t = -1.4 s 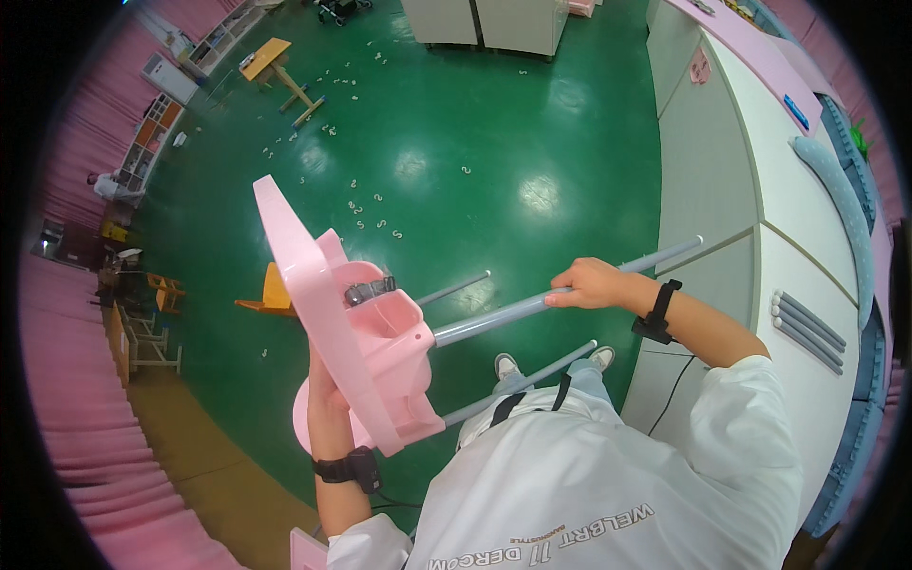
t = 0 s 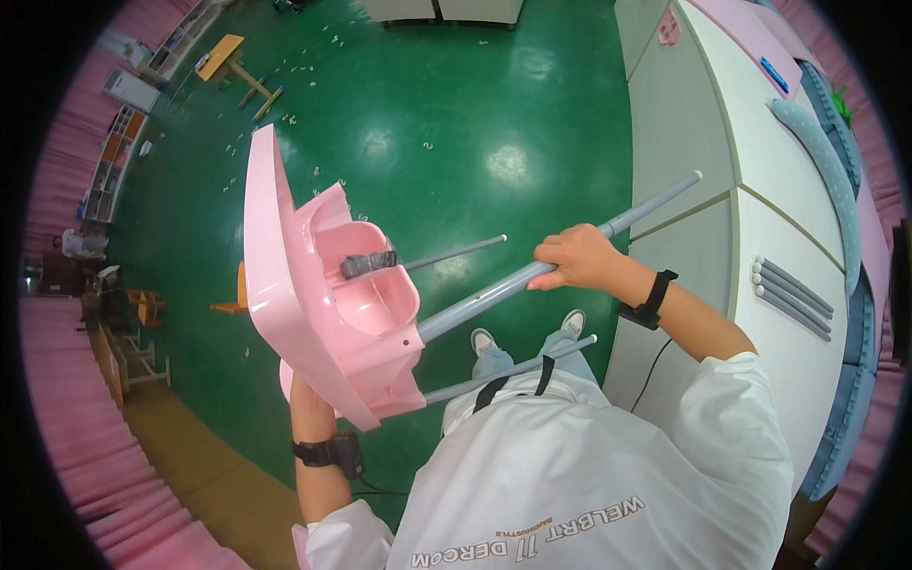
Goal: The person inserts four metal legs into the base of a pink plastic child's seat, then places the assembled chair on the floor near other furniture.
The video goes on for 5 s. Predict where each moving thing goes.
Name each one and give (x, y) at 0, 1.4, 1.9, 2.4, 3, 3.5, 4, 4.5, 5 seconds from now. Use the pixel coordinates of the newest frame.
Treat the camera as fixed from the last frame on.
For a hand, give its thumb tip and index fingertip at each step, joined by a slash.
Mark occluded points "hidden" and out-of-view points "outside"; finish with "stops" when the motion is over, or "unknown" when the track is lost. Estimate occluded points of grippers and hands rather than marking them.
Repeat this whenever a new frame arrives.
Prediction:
pink plastic high chair: (331, 292) (350, 303) (348, 303) (359, 295) (373, 285) (374, 283) (421, 283) (425, 229) (476, 225)
grey metal chair leg: (563, 259) (574, 271) (635, 272) (566, 280) (528, 328) (568, 250) (584, 263) (552, 300) (601, 337)
grey metal chair leg: (792, 313) (792, 313) (792, 313) (792, 313) (792, 313) (792, 313) (792, 313) (792, 313) (786, 336)
left hand: (319, 362)/(323, 348) (320, 297)/(358, 290) (323, 307)/(357, 297) (331, 293)/(367, 288) (366, 305)/(400, 305) (333, 257)/(364, 247) (363, 224)/(389, 219) (469, 171)/(473, 180) (503, 158)/(499, 168)
right hand: (530, 291)/(556, 266) (451, 328)/(469, 340) (443, 347)/(463, 358) (432, 316)/(434, 305) (404, 276)/(411, 251) (409, 363)/(405, 311) (501, 345)/(501, 307) (800, 320)/(793, 328) (798, 343)/(794, 351)

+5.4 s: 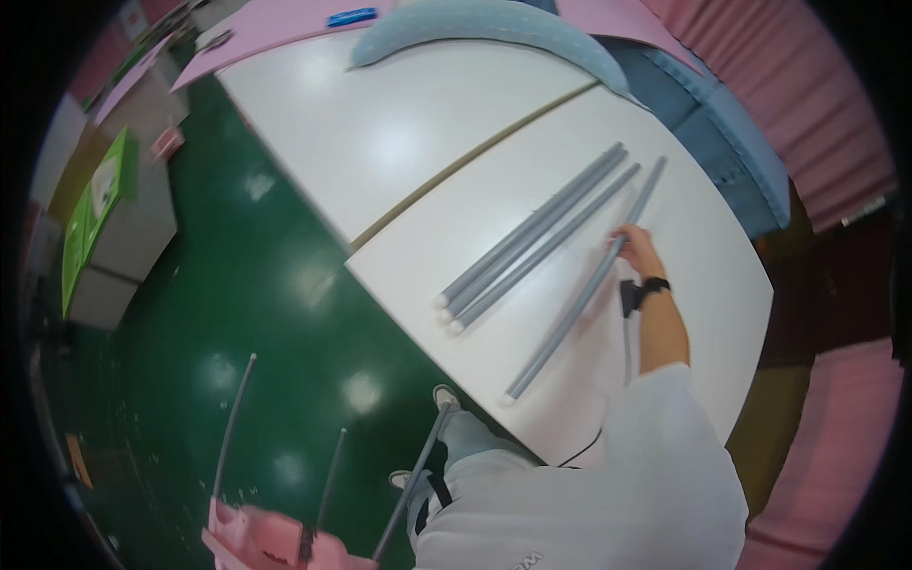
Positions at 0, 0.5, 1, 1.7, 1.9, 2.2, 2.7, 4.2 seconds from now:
pink plastic high chair: (278, 543) (283, 562) outside outside outside outside hidden outside
grey metal chair leg: (410, 482) (381, 522) outside outside outside outside hidden outside
grey metal chair leg: (593, 282) (415, 485) (192, 569) (274, 550) (287, 548) (297, 550) (285, 538) (289, 555)
left hand: (235, 513)/(242, 505) (255, 559)/(260, 549) outside outside outside outside unknown
right hand: (626, 226)/(622, 228) (571, 237)/(468, 211) (188, 550)/(220, 543) (281, 569)/(289, 545) outside/(303, 546) outside/(316, 552) (291, 561)/(300, 538) outside

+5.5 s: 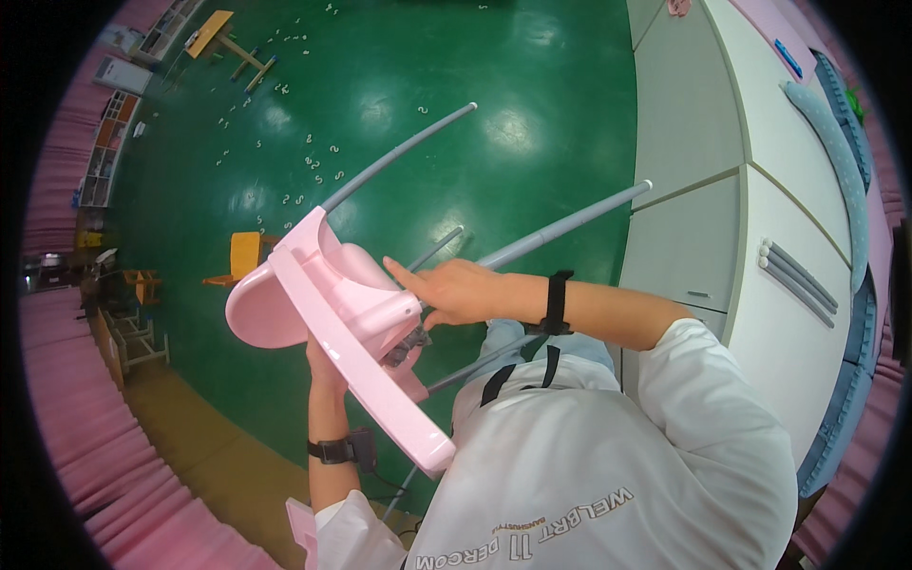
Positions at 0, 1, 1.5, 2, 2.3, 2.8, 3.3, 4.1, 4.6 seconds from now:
pink plastic high chair: (339, 316) (375, 341) (348, 307) (289, 546) (320, 529) (272, 526) (187, 490) (178, 502) (202, 509)
grey metal chair leg: (487, 361) (491, 375) hidden hidden hidden (433, 498) hidden hidden hidden
grey metal chair leg: (539, 238) (561, 233) (576, 295) (535, 333) hidden hidden hidden hidden hidden
left hand: (314, 315)/(331, 295) (343, 233)/(369, 230) (391, 212)/(386, 232) (303, 428)/(301, 424) (376, 468)/(387, 465) (367, 501)/(379, 501) (289, 493)/(303, 495) (254, 493)/(270, 494) (271, 499)/(284, 498)
right hand: (430, 328)/(392, 267) (416, 346)/(406, 332) (444, 367)/(430, 350) (486, 421)/(459, 409) (473, 403)/(455, 398) (368, 416)/(368, 417) (231, 391)/(245, 396) (190, 424)/(201, 407) (210, 448)/(214, 433)

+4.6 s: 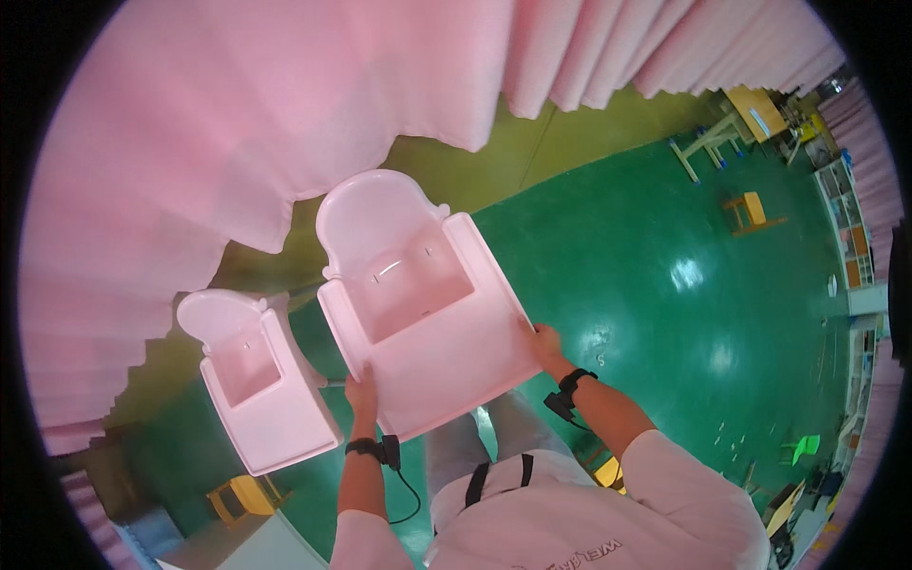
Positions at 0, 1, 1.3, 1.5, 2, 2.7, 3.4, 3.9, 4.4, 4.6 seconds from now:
pink plastic high chair: (420, 306) (510, 335) stops
left hand: (368, 365)/(360, 372) (306, 377)/(298, 379) (337, 416)/(325, 413) (446, 428)/(426, 422) (367, 533)/(370, 533) outside (570, 465)/(565, 460) (577, 488)/(571, 486) outside outside
right hand: (519, 320)/(530, 339) (506, 272)/(516, 263) (475, 237)/(480, 239) (459, 232)/(462, 231) (350, 345)/(348, 340) (303, 502)/(302, 500) outside outside outside outside

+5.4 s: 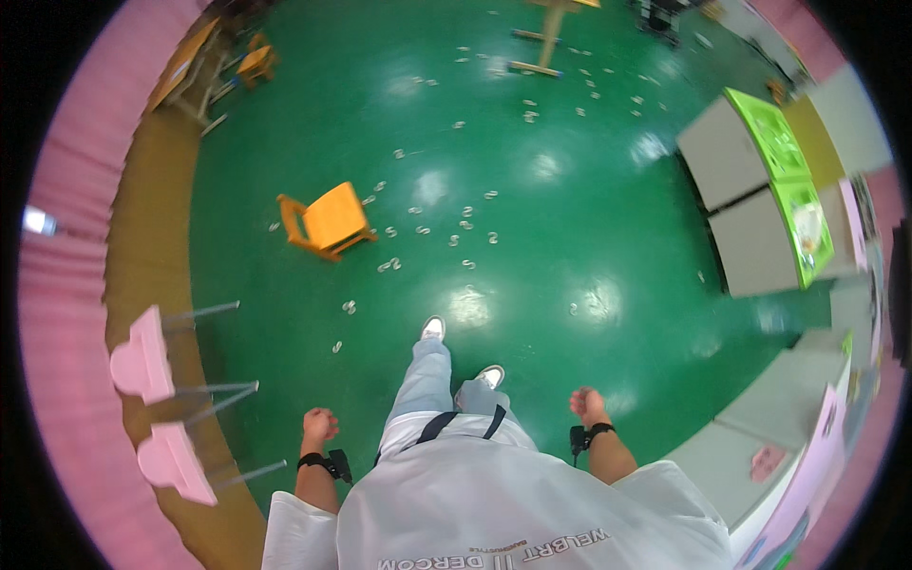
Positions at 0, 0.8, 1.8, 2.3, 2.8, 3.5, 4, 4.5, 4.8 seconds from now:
small yellow wooden chair: (329, 222) (329, 222) (329, 222) (329, 222) (336, 229) (296, 240) (234, 259) (212, 275) (227, 284)
left hand: (327, 412)/(329, 413) (324, 394)/(325, 398) (316, 282)/(317, 286) (291, 286)/(289, 290) (305, 240)/(299, 243) (273, 255)/(275, 256) (217, 281)/(219, 283) (212, 301)/(214, 306) (230, 306)/(232, 312)
right hand: (584, 390)/(578, 388) (555, 381)/(550, 380) (587, 336)/(583, 334) (552, 312)/(548, 314) (507, 317)/(506, 322) (462, 224)/(463, 232) (373, 124)/(372, 130) (282, 101)/(284, 106) (257, 111)/(260, 117)

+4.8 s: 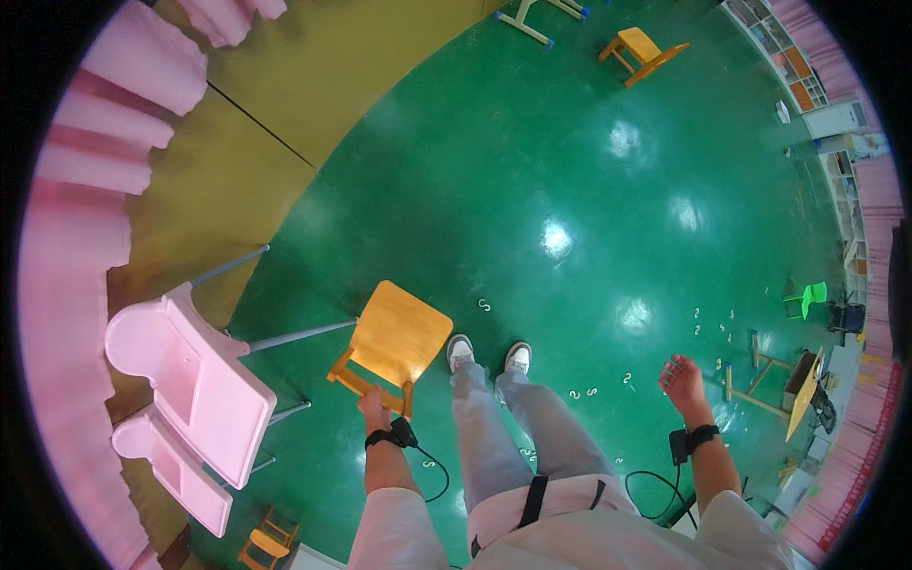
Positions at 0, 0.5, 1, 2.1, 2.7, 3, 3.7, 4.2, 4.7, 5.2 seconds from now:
small yellow wooden chair: (395, 342) (403, 346) (395, 363) stops
left hand: (381, 384)/(375, 383) (384, 390)/(380, 390) (354, 367)/(349, 365) (758, 199)/(751, 198) (815, 304)/(811, 303) (824, 333)/(821, 332) (817, 363)/(812, 356) (816, 366)/(815, 363) (817, 377)/(815, 375) (822, 399)/(819, 397)
right hand: (687, 358)/(677, 359) (672, 357)/(662, 361) (669, 359)/(660, 362) (760, 420)/(757, 414) (769, 437)/(767, 432) (784, 435)/(777, 434) (783, 427)/(774, 428) (787, 425)/(780, 419) (799, 414)/(793, 406) (822, 361)/(815, 352)

